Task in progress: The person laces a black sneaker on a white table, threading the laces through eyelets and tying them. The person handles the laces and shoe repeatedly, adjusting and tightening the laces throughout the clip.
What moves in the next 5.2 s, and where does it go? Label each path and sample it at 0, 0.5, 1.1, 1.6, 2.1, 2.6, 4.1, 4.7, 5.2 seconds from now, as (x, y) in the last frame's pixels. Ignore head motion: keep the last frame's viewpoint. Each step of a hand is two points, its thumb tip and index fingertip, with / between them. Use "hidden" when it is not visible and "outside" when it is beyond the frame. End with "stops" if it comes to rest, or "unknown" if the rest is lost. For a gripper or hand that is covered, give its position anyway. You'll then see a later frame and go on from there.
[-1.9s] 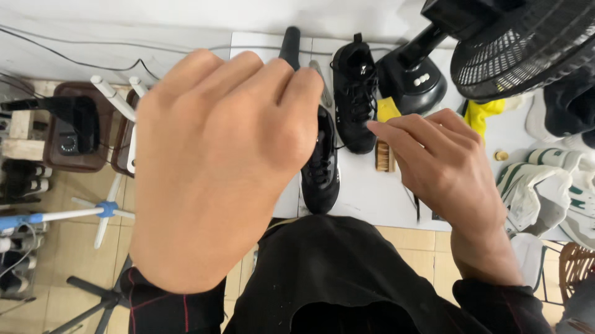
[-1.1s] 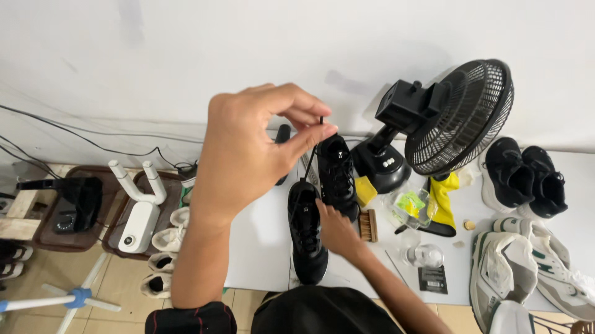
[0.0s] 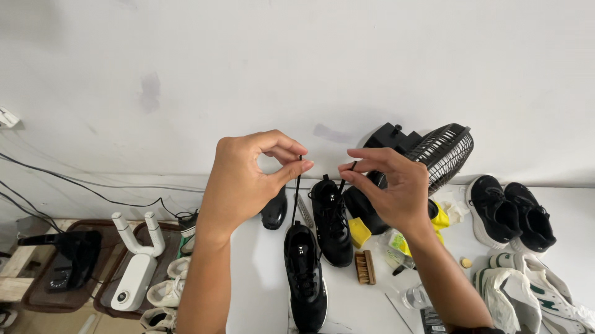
black sneaker: (305, 276) (305, 276) (305, 276) (298, 271) (296, 268) (298, 266) stops
black shoelace: (297, 197) (296, 191) (303, 273) (299, 285) (286, 276) (288, 272) (280, 264) (292, 265) (290, 269)
left hand: (313, 164)/(303, 160) (309, 158)/(301, 155) (281, 277)/(287, 278) (298, 235)/(299, 235) (290, 269)/(282, 261) (291, 271)/(283, 260) (251, 262)/(254, 267) (275, 254)/(280, 253) (283, 262)/(283, 264)
right hand: (342, 174)/(350, 153) (353, 149)/(351, 149) (325, 238)/(325, 236) (301, 266)/(303, 267) (290, 260)/(291, 260) (289, 259)/(289, 260) (312, 257)/(315, 254) (315, 263)/(317, 257) (310, 265)/(313, 263)

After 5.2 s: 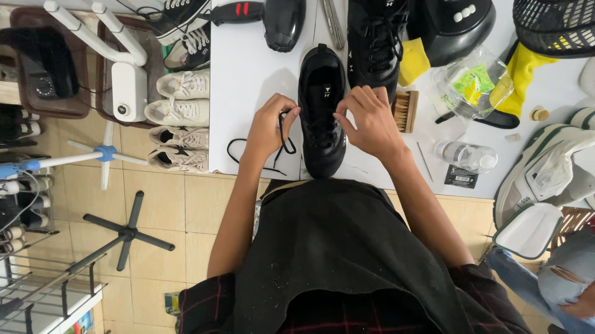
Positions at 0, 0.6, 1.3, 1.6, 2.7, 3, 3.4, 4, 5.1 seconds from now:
black shoelace: (307, 119) (300, 122) (296, 121) (296, 115) (341, 125) (326, 122) (312, 129) (323, 122) (342, 114)
left hand: (298, 108)/(298, 111) (293, 105)/(295, 111) (288, 104)/(293, 113) (295, 121)/(289, 101) (308, 139)/(304, 140) (273, 138)/(274, 142) (304, 149)/(305, 153) (301, 139)/(294, 107) (335, 101)/(332, 106)
right hand: (335, 114)/(341, 113) (322, 90)/(328, 77) (314, 85)/(330, 100) (320, 88)/(331, 98) (421, 108)/(424, 107) (396, 105)/(404, 100) (303, 139)/(313, 168) (345, 120)/(346, 129) (357, 106)/(356, 98)

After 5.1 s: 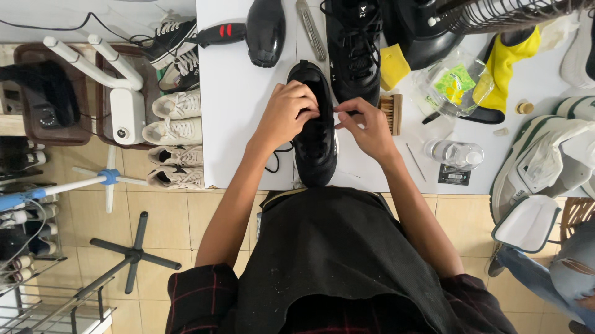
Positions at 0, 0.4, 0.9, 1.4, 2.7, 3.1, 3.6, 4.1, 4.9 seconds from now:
black shoelace: (325, 123) (327, 121) (330, 120) (329, 120) (329, 122) (328, 124) (330, 123) (332, 121) (336, 114)
left hand: (318, 112)/(315, 117) (322, 112)/(319, 115) (324, 115)/(320, 115) (321, 116)/(317, 117) (325, 117)/(318, 114) (326, 120)/(321, 116) (329, 115)/(324, 115) (331, 114)/(324, 114) (325, 124)/(318, 123)
right hand: (339, 115)/(338, 107) (338, 118)/(339, 108) (335, 117)/(337, 110) (333, 118)/(334, 109) (333, 121)/(334, 110) (330, 121)/(336, 107) (333, 116)/(339, 107) (337, 115)/(340, 106) (408, 99)/(400, 100)

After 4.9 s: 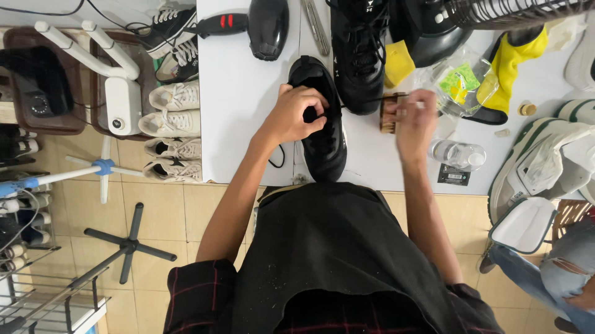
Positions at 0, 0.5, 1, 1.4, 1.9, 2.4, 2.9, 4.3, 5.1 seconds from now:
black sneaker: (321, 121) (318, 121) (318, 121) (318, 121) (320, 127) (322, 130) (311, 132) stops
black shoelace: (338, 111) (310, 117) (307, 120) (315, 126) (325, 130) (329, 124) (314, 128) (297, 179) (309, 190)
left hand: (327, 121)/(320, 120) (291, 131)/(285, 129) (298, 133)/(285, 120) (298, 130)/(292, 129) (316, 96)/(318, 86) (320, 108)/(321, 99) (287, 104)/(285, 109) (296, 60)/(275, 48) (318, 41)/(300, 35)
right hand: (412, 98)/(405, 99) (339, 107)/(343, 106) (382, 89)/(382, 84) (349, 108)/(355, 112) (345, 102)/(347, 104) (351, 118)/(352, 119) (338, 118)/(336, 125) (389, 42)/(410, 21) outside

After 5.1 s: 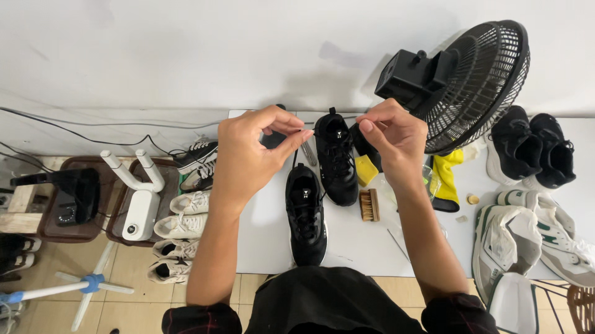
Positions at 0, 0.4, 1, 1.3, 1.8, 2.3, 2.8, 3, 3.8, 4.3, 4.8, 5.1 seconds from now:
black shoelace: (307, 213) (315, 204) (318, 211) (317, 203) (312, 203) (304, 214) (297, 207) (303, 204) (303, 199) (305, 202) (305, 202) (302, 207)
left hand: (308, 132)/(301, 128) (305, 203)/(305, 198) (316, 189)/(307, 193) (319, 196)/(309, 194) (313, 183)/(311, 194) (286, 199)/(285, 207) (257, 219)/(260, 224) (253, 224)/(254, 236) (306, 139)/(295, 129) (302, 138)/(294, 132) (292, 156)/(283, 150) (281, 213)/(279, 199)
right hand: (362, 118)/(360, 119) (357, 137)/(355, 138) (324, 210)/(324, 203) (318, 208)/(318, 206) (317, 185)/(314, 182) (305, 193)/(298, 197) (313, 193)/(316, 184) (324, 211)/(323, 196) (339, 143)/(356, 117) (357, 131)/(356, 133) (351, 139)/(352, 143) (318, 202)/(319, 193)

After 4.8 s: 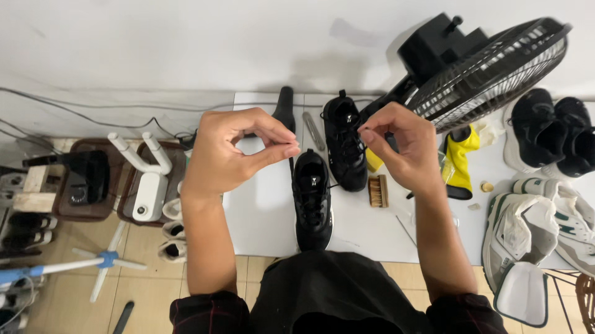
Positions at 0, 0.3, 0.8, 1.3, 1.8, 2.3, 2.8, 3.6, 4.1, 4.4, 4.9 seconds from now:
black shoelace: (312, 197) (310, 197) (310, 195) (307, 203) (299, 203) (311, 199) (318, 202) (321, 198) (320, 198) (313, 193) (312, 191)
left hand: (300, 149)/(290, 143) (288, 203)/(285, 188) (289, 192)/(291, 200) (294, 201)/(294, 194) (294, 201)/(296, 199) (297, 198)/(293, 201) (315, 192)/(316, 188) (317, 190)/(308, 195) (305, 174)/(306, 169) (268, 207)/(264, 219) (289, 133)/(291, 135)
right hand: (363, 130)/(365, 134) (326, 192)/(327, 182) (331, 188)/(334, 191) (315, 195)/(319, 192) (300, 198)/(307, 201) (331, 190)/(333, 190) (330, 188)/(332, 190) (336, 186)/(335, 194) (331, 186)/(335, 195) (342, 194)/(342, 197) (359, 154)/(351, 155)

